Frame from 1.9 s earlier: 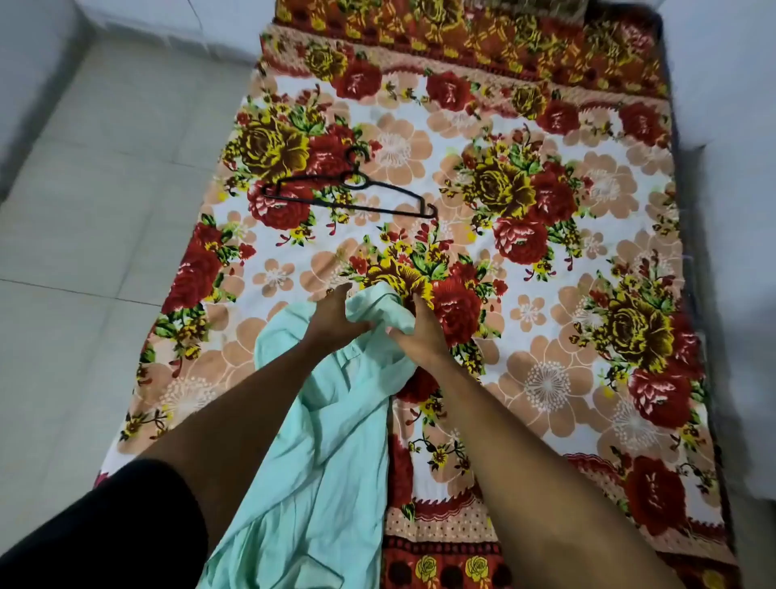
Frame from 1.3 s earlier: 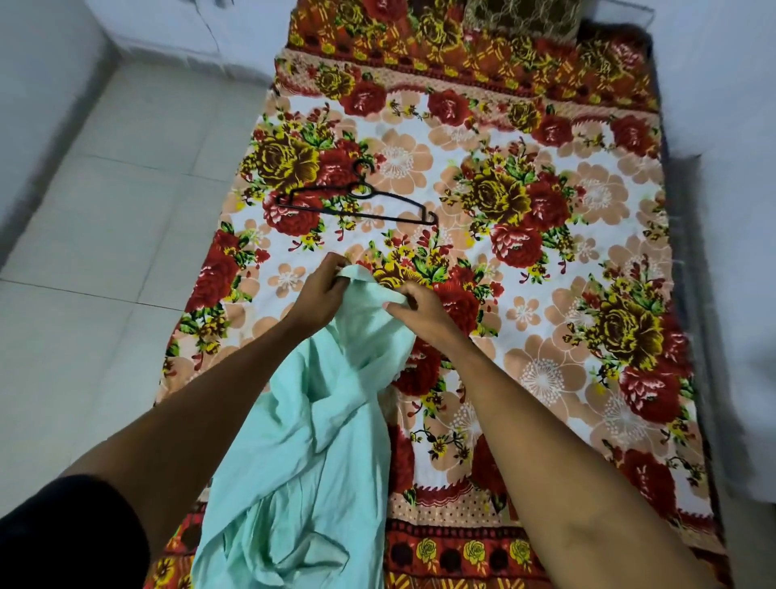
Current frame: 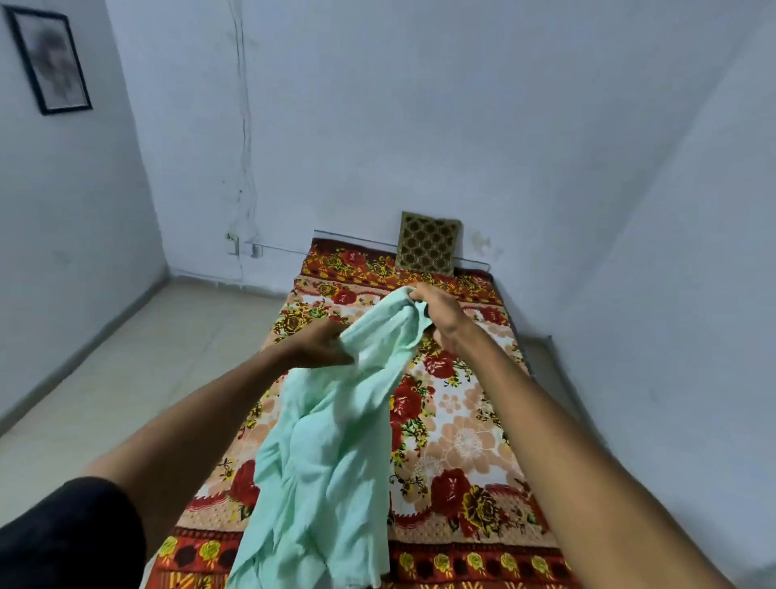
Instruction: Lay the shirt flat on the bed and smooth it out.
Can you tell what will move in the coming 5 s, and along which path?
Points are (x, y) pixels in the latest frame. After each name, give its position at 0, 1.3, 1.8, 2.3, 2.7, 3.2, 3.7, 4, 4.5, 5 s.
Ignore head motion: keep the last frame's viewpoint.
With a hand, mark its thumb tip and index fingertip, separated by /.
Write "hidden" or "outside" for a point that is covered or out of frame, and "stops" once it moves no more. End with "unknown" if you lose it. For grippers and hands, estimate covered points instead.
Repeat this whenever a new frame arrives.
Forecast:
mint green button-up shirt: (333, 443) hidden hidden hidden hidden hidden hidden hidden outside (367, 471)
left hand: (352, 360)/(351, 351) outside unknown
right hand: (409, 295)/(402, 300) (725, 523)/(577, 454) unknown

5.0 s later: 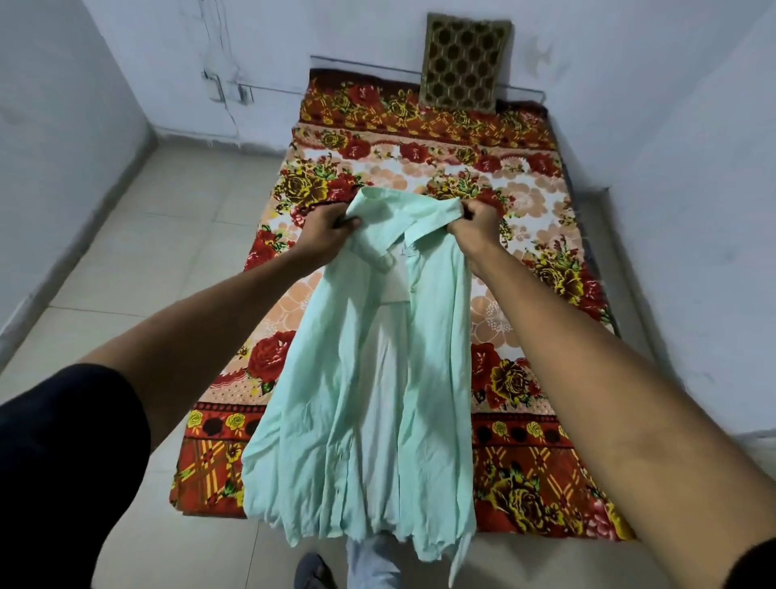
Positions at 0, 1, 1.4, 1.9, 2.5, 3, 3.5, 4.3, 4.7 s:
mint green button-up shirt: (376, 376) (375, 338) (375, 337) (362, 338) (354, 342) (355, 341) (357, 349) (360, 349) (372, 350)
left hand: (355, 224)/(355, 229) (364, 254)/(355, 258) (346, 261)/(341, 272) (325, 247)/(323, 256) (296, 297)/(286, 300) (261, 327)/(256, 335) (274, 395)/(259, 387) (335, 333)/(340, 312) (409, 313)/(415, 290)
right hand: (446, 227)/(442, 215) (378, 281)/(370, 264) (382, 277)/(372, 261) (386, 277)/(377, 260) (360, 279)/(355, 265) (309, 359)/(299, 332) (295, 396)/(285, 364) (366, 320)/(361, 306) (426, 296)/(439, 302)

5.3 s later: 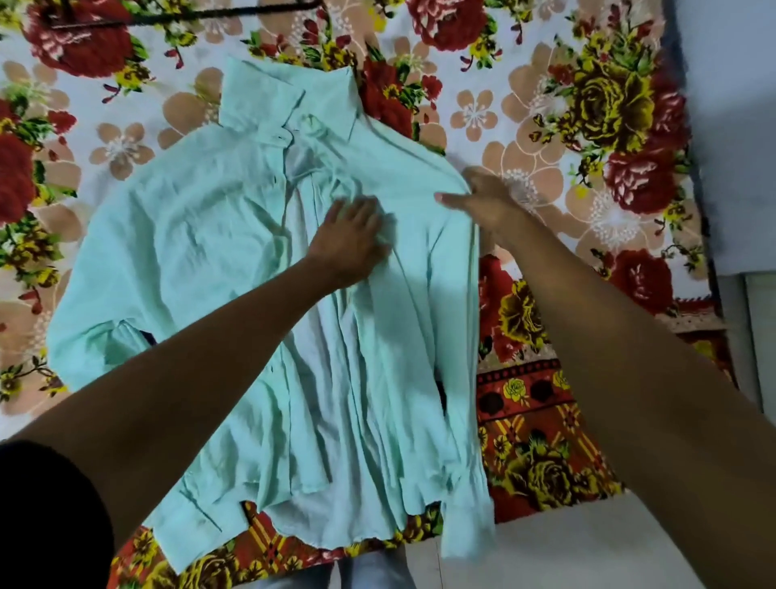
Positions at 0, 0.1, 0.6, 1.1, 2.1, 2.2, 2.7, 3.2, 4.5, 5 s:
mint green button-up shirt: (309, 310) (304, 304) (307, 298) (312, 290) (338, 311) (337, 311) (348, 331) (340, 319) (307, 317) (303, 327)
left hand: (384, 245)/(378, 214) (381, 240)/(371, 204) (430, 297)/(437, 276) (477, 367)/(464, 359) (504, 417)/(500, 404) (497, 412)/(502, 398) (531, 416)/(526, 415) (496, 420)/(491, 420) (396, 423)/(374, 393) (395, 430)/(390, 431)
right hand: (436, 196)/(444, 191) (448, 177)/(450, 176) (475, 251)/(483, 239) (490, 327)/(507, 313) (537, 405)/(532, 400) (537, 410)/(534, 397) (552, 430)/(554, 410) (530, 451)/(542, 425) (408, 389)/(410, 376) (421, 426)/(447, 439)

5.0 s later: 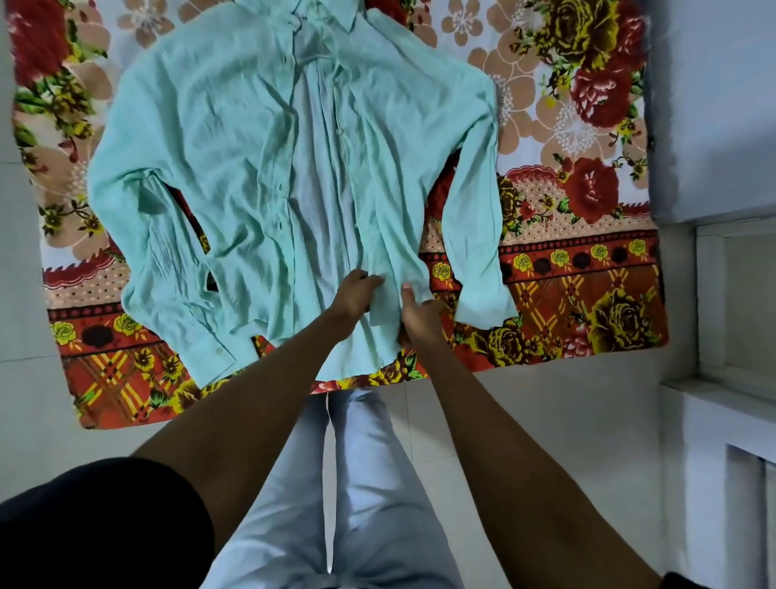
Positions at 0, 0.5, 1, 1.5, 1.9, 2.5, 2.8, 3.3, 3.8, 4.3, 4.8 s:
mint green button-up shirt: (309, 182) (313, 192) (317, 198) (317, 203) (315, 203) (305, 192) (310, 191) (307, 191) (316, 194) stops
left hand: (382, 279)/(378, 281) (365, 303)/(347, 278) (371, 334)/(378, 326) (356, 327)/(352, 310) (279, 326)/(264, 323) (281, 309)/(299, 339) (270, 301)/(277, 303) (260, 375)/(250, 379) (279, 344)/(265, 329) (272, 241)/(255, 202) (226, 27)/outside
right hand: (403, 275)/(424, 305) (451, 296)/(452, 299) (475, 323)/(481, 316) (383, 316)/(393, 289) (289, 317)/(301, 298) (296, 291)/(307, 301) (325, 286)/(328, 303) (363, 333)/(368, 354) (355, 328)/(358, 315) (305, 228)/(305, 198) (245, 26)/outside

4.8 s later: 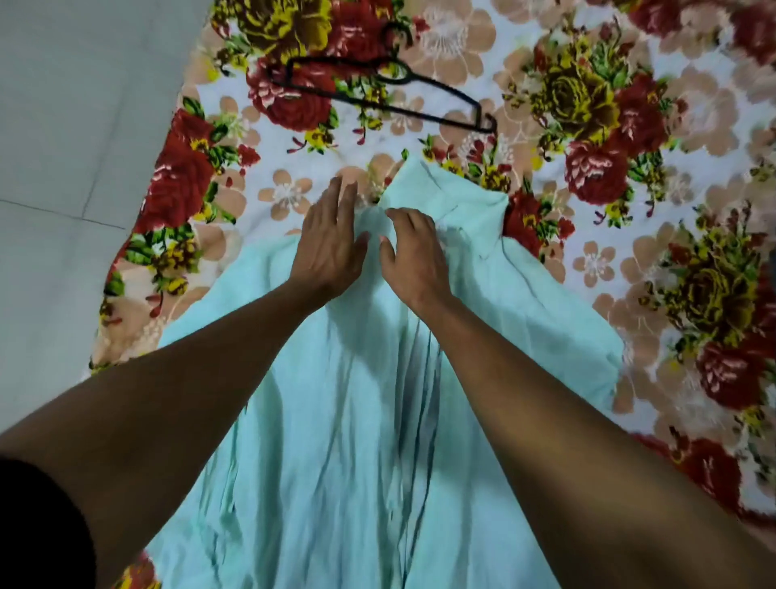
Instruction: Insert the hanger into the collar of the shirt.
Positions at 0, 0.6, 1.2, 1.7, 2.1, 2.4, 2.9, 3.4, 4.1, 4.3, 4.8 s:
mint green button-up shirt: (400, 407) (400, 407) (411, 358) (409, 396) (412, 393) (414, 386) (412, 348) (418, 337) (432, 331) (425, 339) (418, 347)
black plastic hanger: (388, 89) (389, 78) (488, 147) (544, 278) (548, 281) (479, 254) (460, 230) (459, 213) (458, 218) (450, 228) (444, 226)
left hand: (366, 232)/(348, 187) (377, 164)/(358, 121) (409, 211)/(400, 179) (396, 227)/(390, 244) (358, 207)/(359, 222) (425, 226)/(416, 242) (434, 259)/(460, 196) (442, 247)/(456, 184) (445, 240)/(457, 179) (434, 249)/(451, 193) (435, 255)/(444, 204)
right hand: (386, 239)/(392, 212) (387, 115)/(417, 71) (466, 192)/(523, 139) (517, 307)/(572, 257) (522, 316)/(567, 257) (461, 288)/(501, 226) (428, 256)/(471, 200) (445, 254)/(469, 249) (546, 238)/(540, 242) (575, 242)/(572, 241) (456, 221)/(458, 205)

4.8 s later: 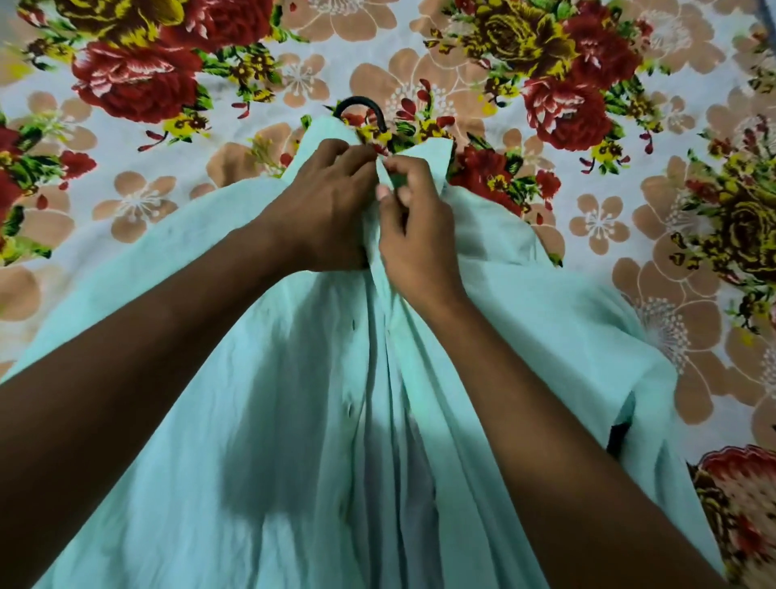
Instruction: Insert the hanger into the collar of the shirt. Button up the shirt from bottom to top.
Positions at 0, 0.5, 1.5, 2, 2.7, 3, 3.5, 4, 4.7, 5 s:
mint green button-up shirt: (370, 395) (340, 440) outside outside outside outside outside outside outside outside
left hand: (373, 251)/(373, 178) (359, 399)/(342, 376) outside outside outside outside outside outside outside outside
right hand: (388, 190)/(387, 169) (384, 360)/(377, 318) outside outside outside outside outside outside outside outside

